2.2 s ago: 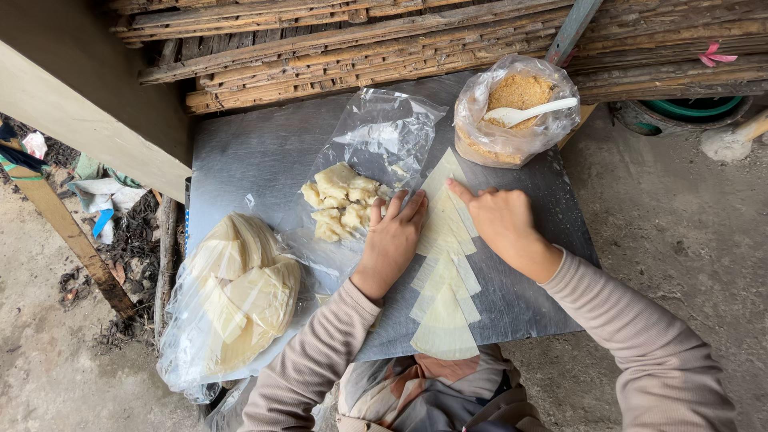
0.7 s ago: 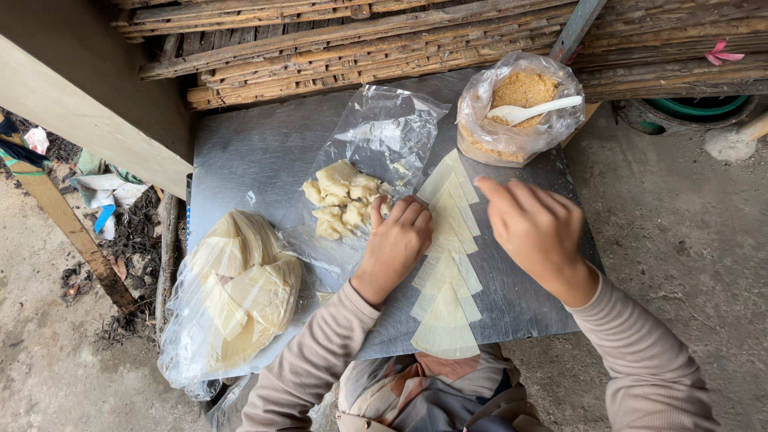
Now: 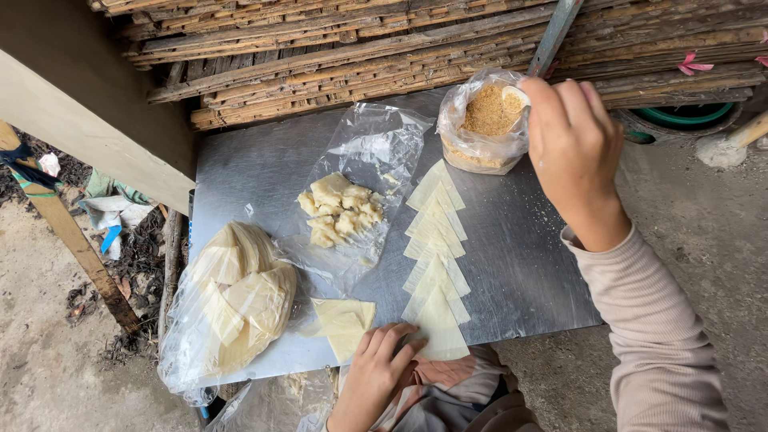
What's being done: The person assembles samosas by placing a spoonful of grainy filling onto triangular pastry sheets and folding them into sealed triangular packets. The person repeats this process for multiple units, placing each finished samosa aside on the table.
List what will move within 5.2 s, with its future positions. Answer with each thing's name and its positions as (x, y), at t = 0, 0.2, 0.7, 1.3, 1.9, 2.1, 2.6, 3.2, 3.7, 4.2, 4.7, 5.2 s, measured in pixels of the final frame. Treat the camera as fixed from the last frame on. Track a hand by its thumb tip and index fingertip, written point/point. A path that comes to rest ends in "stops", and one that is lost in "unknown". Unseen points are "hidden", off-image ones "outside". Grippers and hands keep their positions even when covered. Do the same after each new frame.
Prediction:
white plastic spoon: (518, 95) (500, 96) (552, 103) (461, 311) (451, 332) (495, 268) (510, 121) stops
left hand: (416, 367)/(422, 340) (423, 365)/(424, 342) (428, 359)/(426, 346) (417, 358)/(424, 344) (420, 358)/(428, 340) (426, 356)/(430, 342) (433, 356)/(437, 333) (428, 357)/(432, 331) (426, 365)/(429, 334) (428, 331)/(427, 318) (431, 336)/(433, 320) (422, 331)/(433, 315)
right hand: (539, 99)/(530, 85) (516, 89)/(507, 80) (601, 93)/(605, 80) (497, 305)/(491, 297) (484, 355)/(483, 352) (550, 277)/(550, 269) (522, 107)/(537, 94) (474, 379)/(466, 367) (445, 357)/(448, 334) (446, 330)/(451, 322) (445, 316)/(446, 306) (444, 318)/(449, 310)

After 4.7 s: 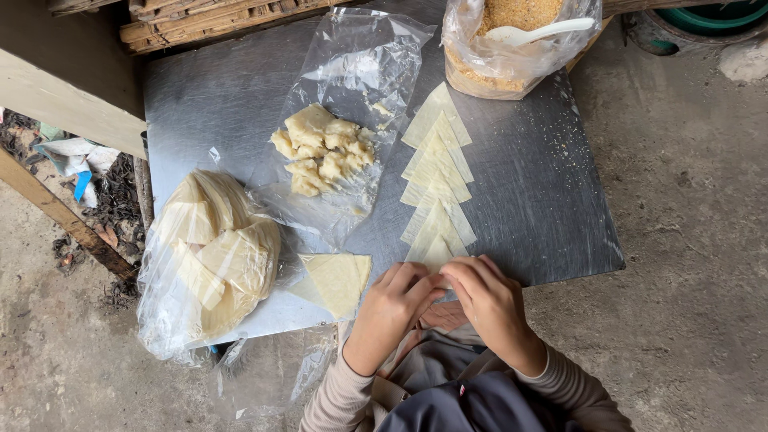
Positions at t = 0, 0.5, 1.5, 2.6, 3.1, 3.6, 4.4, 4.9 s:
triangular pastry sheet: (439, 274) (439, 270) (437, 263) (438, 261) (439, 260) (440, 259) (436, 255) (432, 248)
left hand: (433, 297)/(435, 280) (423, 292)/(434, 274) (422, 280)/(433, 261) (416, 283)/(433, 255) (424, 278)/(435, 259) (425, 279)/(436, 255) (421, 269)/(431, 250) (420, 266)/(430, 241)
right hand: (448, 274)/(449, 264) (447, 276)/(452, 268) (445, 275)/(448, 264) (446, 272)/(449, 260) (445, 269)/(449, 255) (447, 266)/(450, 255) (446, 264)/(447, 251) (441, 260)/(443, 240)

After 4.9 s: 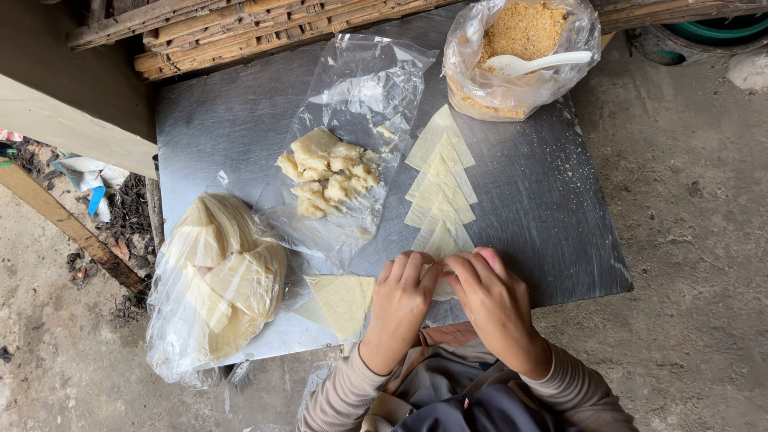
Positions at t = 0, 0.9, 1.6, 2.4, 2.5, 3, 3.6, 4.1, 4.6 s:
triangular pastry sheet: (439, 266) (441, 252) (448, 240) (441, 248) (441, 246) (442, 256) (322, 350) hidden hidden
left hand: (427, 284)/(437, 259) (428, 275)/(438, 245) (430, 265)/(440, 232) (437, 250)/(433, 236) (437, 250)/(433, 233) (436, 252)/(434, 243) (309, 363)/(308, 350) (304, 359)/(297, 358) (439, 336)/(442, 320)
right hand: (448, 278)/(450, 259) (458, 264)/(452, 244) (461, 252)/(467, 243) (450, 277)/(461, 261) (449, 278)/(456, 268) (451, 278)/(454, 269) (462, 283)/(473, 274) (520, 284)/(525, 281) (570, 77)/(598, 41)

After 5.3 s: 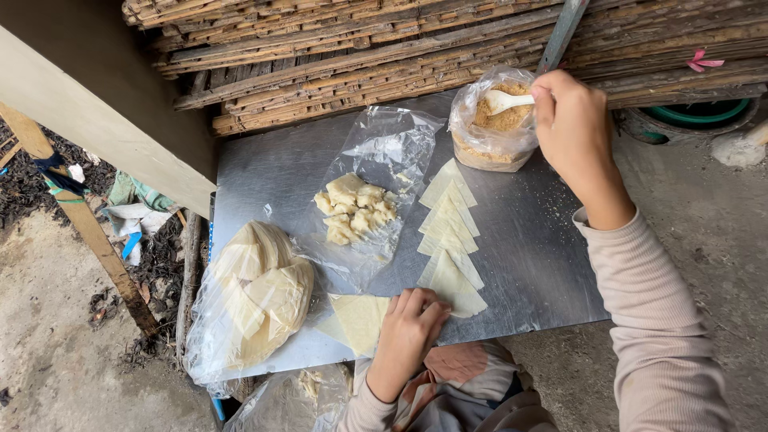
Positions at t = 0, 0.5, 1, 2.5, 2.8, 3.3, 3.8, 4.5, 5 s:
white plastic spoon: (516, 101) (546, 97) (473, 284) (544, 94) (537, 188) (465, 304) (565, 172) (510, 113) (510, 113)
triangular pastry sheet: (452, 288) (452, 291) (449, 302) stops
left hand: (445, 315)/(443, 308) (446, 323)/(442, 317) (432, 328)/(442, 313) (430, 327)/(432, 310) (430, 324)/(427, 306) (431, 329)/(428, 314) (434, 338)/(438, 317) stops
right hand: (538, 88)/(534, 91) (590, 83)/(578, 88) (507, 271)/(498, 274) (584, 82)/(575, 87) (583, 180)/(570, 184) (496, 311)/(494, 300) (619, 195)/(613, 189) (561, 145)/(561, 128) (475, 318)/(477, 311)

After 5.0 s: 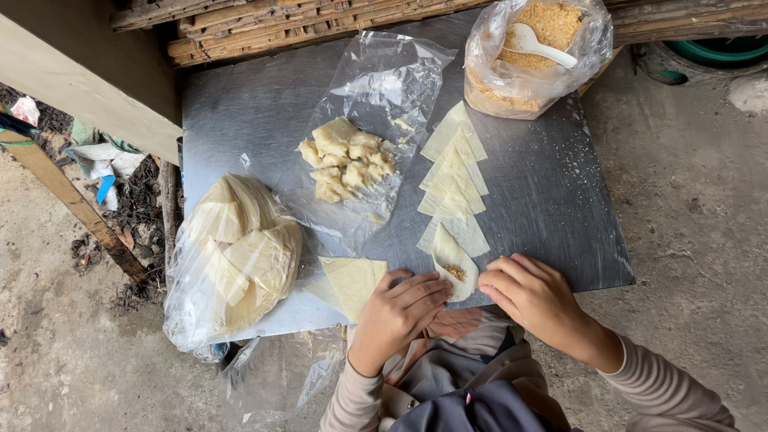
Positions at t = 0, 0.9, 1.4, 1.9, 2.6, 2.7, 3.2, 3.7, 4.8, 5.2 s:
triangular pastry sheet: (454, 266) (455, 268) (452, 266) (451, 266) (455, 258) (455, 256) (454, 256) (446, 251) (445, 246) (446, 243)
left hand: (439, 310)/(447, 293) (448, 306)/(446, 282) (451, 305)/(449, 286) (451, 305)/(451, 286) (449, 264)/(449, 256) (449, 259)/(452, 248) (456, 274)/(451, 261) (449, 266)/(447, 257) (439, 261)/(446, 240) (440, 253)/(443, 241)
right hand: (484, 290)/(487, 283) (471, 302)/(469, 283) (473, 302)/(473, 292) (473, 304)/(472, 290) (469, 262)/(471, 254) (465, 257)/(470, 248) (465, 252)/(466, 245) (458, 259)/(460, 253) (461, 256)/(456, 244) (457, 253)/(457, 239)

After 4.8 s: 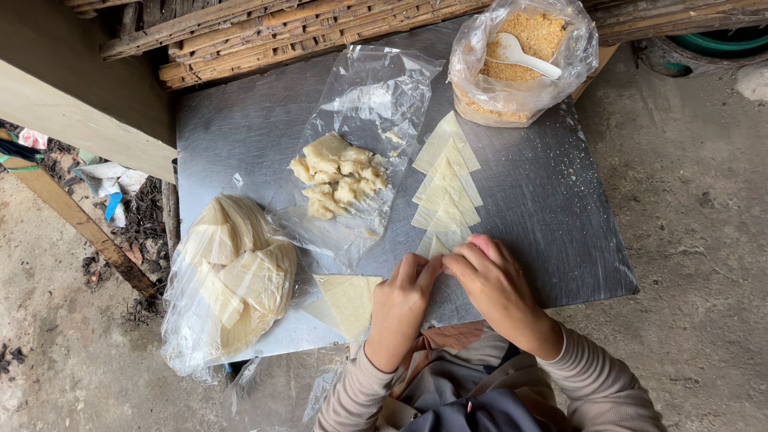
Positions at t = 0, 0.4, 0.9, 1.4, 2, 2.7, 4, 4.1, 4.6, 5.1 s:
left hand: (432, 276)/(438, 255) (432, 268)/(435, 256) (439, 268)/(435, 258) (434, 266)/(434, 255) (422, 282)/(437, 271) (423, 277)/(447, 264) (439, 266)/(437, 255) (440, 266)/(436, 254) (434, 260)/(435, 246) (435, 257)/(434, 248)
right hand: (453, 271)/(448, 259) (449, 268)/(448, 254) (453, 264)/(446, 243) (460, 263)/(452, 250) (469, 265)/(450, 251) (466, 267)/(448, 253) (449, 261)/(447, 252) (448, 261)/(448, 249) (448, 259)/(446, 249) (456, 258)/(445, 244)

